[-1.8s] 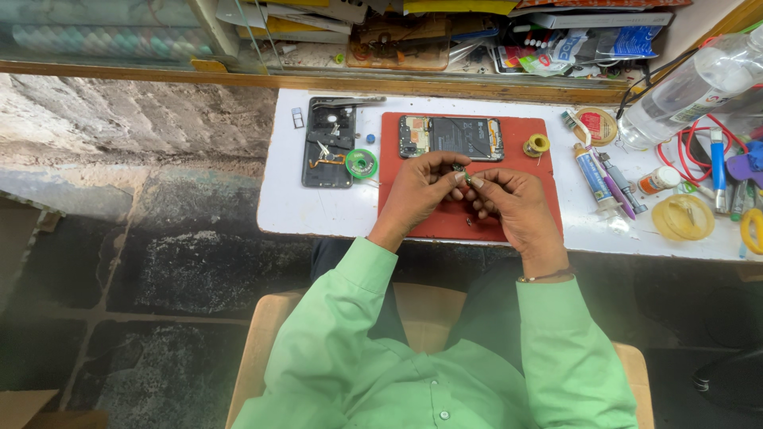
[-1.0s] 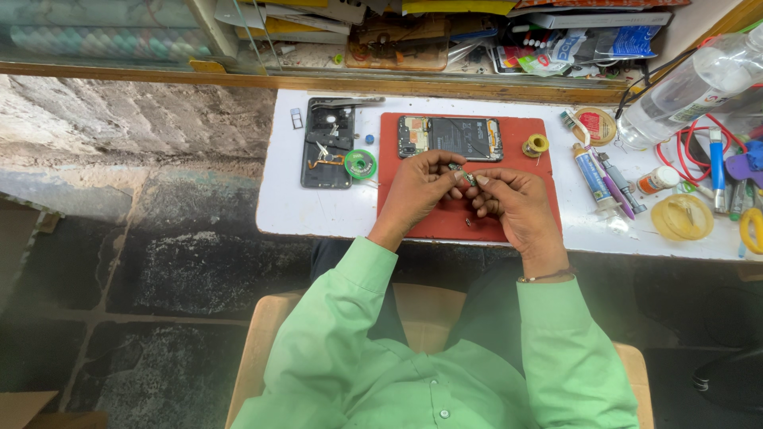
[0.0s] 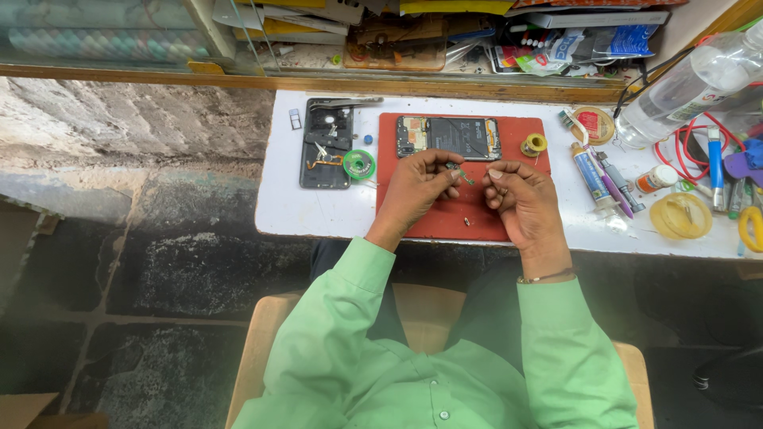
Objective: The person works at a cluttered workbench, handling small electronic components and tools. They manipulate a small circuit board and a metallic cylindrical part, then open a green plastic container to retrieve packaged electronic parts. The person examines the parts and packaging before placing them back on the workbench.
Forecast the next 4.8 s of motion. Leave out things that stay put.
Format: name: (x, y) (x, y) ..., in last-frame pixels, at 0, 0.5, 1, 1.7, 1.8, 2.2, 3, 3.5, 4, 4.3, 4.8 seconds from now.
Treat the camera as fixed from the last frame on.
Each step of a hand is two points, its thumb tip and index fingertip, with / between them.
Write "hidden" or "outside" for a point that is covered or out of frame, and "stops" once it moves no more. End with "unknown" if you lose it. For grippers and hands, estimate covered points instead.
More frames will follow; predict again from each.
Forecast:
tiny metal connector: (488, 174) (485, 178) (482, 178) (481, 179) (481, 179) (483, 181) (479, 178) (471, 175) stops
right hand: (497, 174)/(494, 169) (494, 180)/(492, 168) (489, 182)/(489, 167) (491, 187)/(491, 175) (491, 188)/(491, 176) (492, 186)/(491, 174) (484, 182)/(487, 171) (477, 178)/(477, 168) (474, 176)/(477, 147) (475, 177)/(482, 141) (474, 177)/(480, 147)

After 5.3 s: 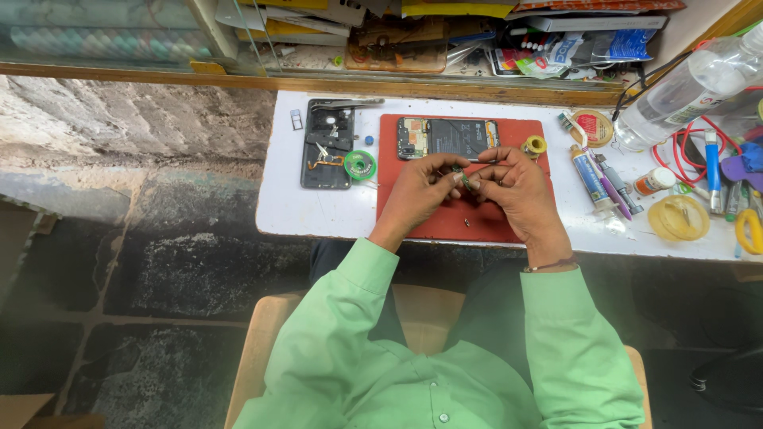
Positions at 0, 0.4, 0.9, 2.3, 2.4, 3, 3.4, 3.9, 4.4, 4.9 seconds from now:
right hand: (477, 181)/(480, 158) (478, 181)/(477, 164) (473, 181)/(470, 176) (478, 179)/(475, 174) (479, 178)/(475, 174) (479, 178)/(474, 172) (477, 175)/(480, 159) (471, 176)/(476, 158) (569, 191)/(576, 182) (520, 210)/(522, 203)

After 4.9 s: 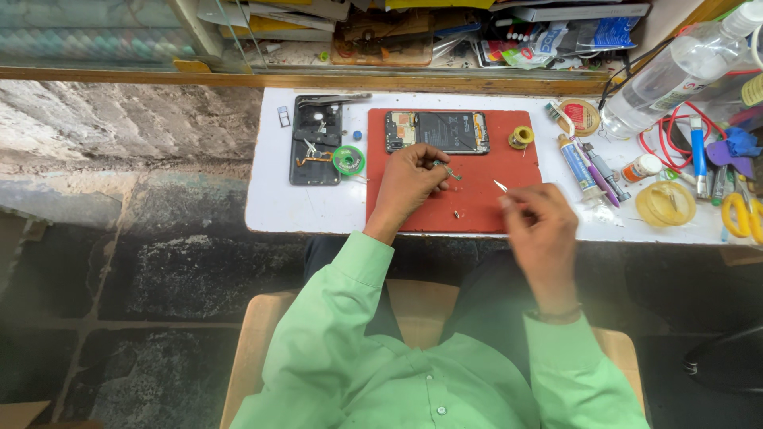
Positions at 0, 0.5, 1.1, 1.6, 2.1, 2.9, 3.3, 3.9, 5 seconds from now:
tiny metal connector: hidden hidden hidden hidden hidden (560, 194) (557, 199) (515, 187) (487, 184)
tiny metal connector: (457, 214) (458, 215) (516, 197) (491, 193) (486, 196) (483, 188) (482, 185) (474, 177) (473, 178)
left hand: (444, 169)/(446, 162) (447, 170)/(448, 163) (455, 176)/(458, 168) (481, 203)/(484, 183) (485, 205)/(481, 198) (482, 192)/(477, 189) (480, 192)/(475, 189) (472, 182)/(467, 182) (471, 183)/(466, 180)
right hand: (506, 201)/(509, 195) (462, 213)/(464, 208) (519, 199)/(520, 192) (498, 198)/(500, 194) (496, 198)/(495, 194) (565, 198)/(566, 190) (564, 202)/(559, 192) (520, 189)/(525, 183) (490, 188)/(492, 175)

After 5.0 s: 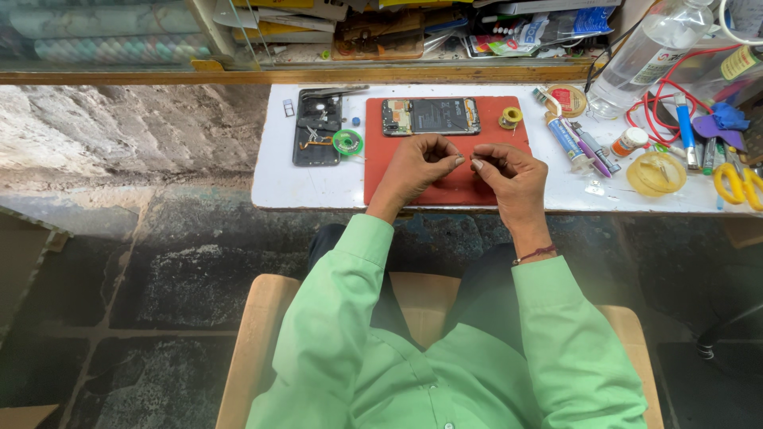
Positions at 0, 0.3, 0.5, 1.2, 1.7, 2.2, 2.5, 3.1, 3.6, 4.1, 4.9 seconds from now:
tiny metal connector: (473, 158) (473, 157) (475, 155) (484, 151) (484, 147) (484, 147) (485, 147) hidden hidden hidden hidden
tiny metal connector: (463, 158) (462, 158) (463, 158) (462, 159) (463, 159) (463, 159) (463, 159) (461, 158) (465, 159) (474, 142) (465, 152)
left hand: (459, 159)/(455, 158) (460, 159)/(456, 159) (460, 160)/(454, 159) (460, 160)/(454, 159) (460, 160)/(455, 159) (460, 159)/(454, 158) (460, 158)/(455, 159) (458, 159)/(454, 158) (461, 160)/(458, 159) (443, 147)/(445, 141) (442, 140)/(439, 134)
right hand: (477, 162)/(478, 150) (477, 160)/(478, 151) (480, 158)/(479, 150) (490, 155)/(488, 144) (492, 151)/(488, 144) (494, 150)/(488, 144) (495, 149)/(488, 142) (558, 157)/(557, 147) (487, 154)/(488, 147) (475, 142)/(474, 146) (470, 153)/(469, 147)

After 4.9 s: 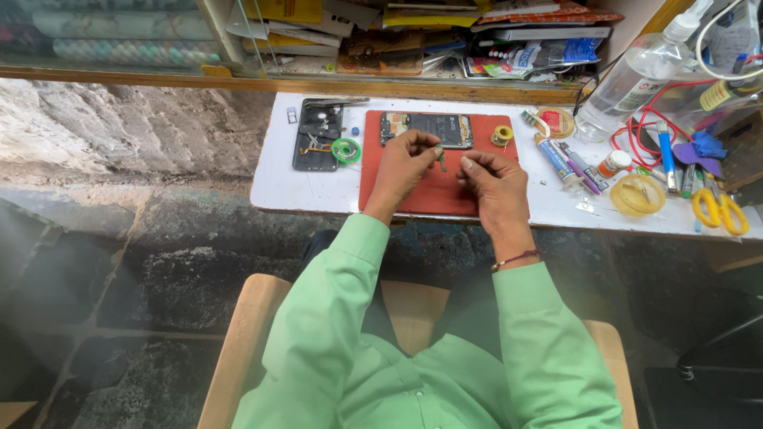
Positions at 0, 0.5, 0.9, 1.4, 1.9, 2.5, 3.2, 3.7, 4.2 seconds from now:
tiny metal connector: (463, 161) (449, 161) stops
right hand: (467, 162)/(466, 156) (454, 162)/(451, 156) (455, 162)/(461, 141) stops

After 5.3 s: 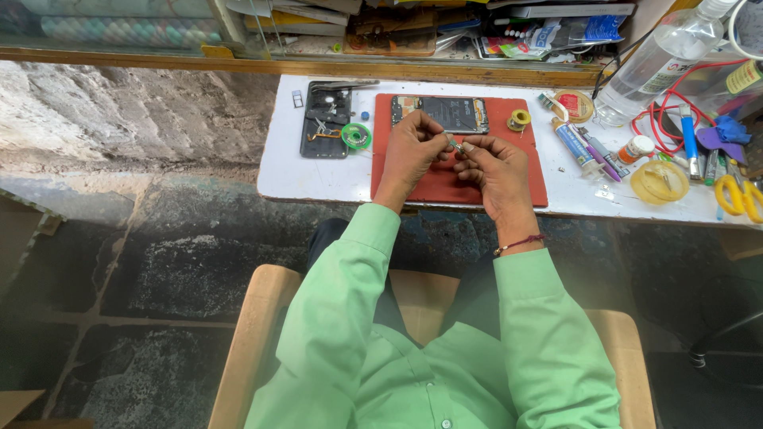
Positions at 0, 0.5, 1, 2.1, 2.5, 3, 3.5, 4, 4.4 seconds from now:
left hand: (449, 132)/(438, 131) (452, 137)/(441, 137) (453, 141)/(445, 135) (455, 149)/(454, 146) (455, 149)/(453, 146) (456, 150)/(453, 147) (455, 147)/(453, 146) stops
right hand: (470, 146)/(465, 143) (468, 146)/(467, 140) (469, 147)/(471, 138) (474, 153)/(479, 132) (472, 152)/(481, 132) (471, 152)/(480, 133) (470, 151)/(480, 133) (469, 149)/(465, 142) (469, 147)/(468, 149)

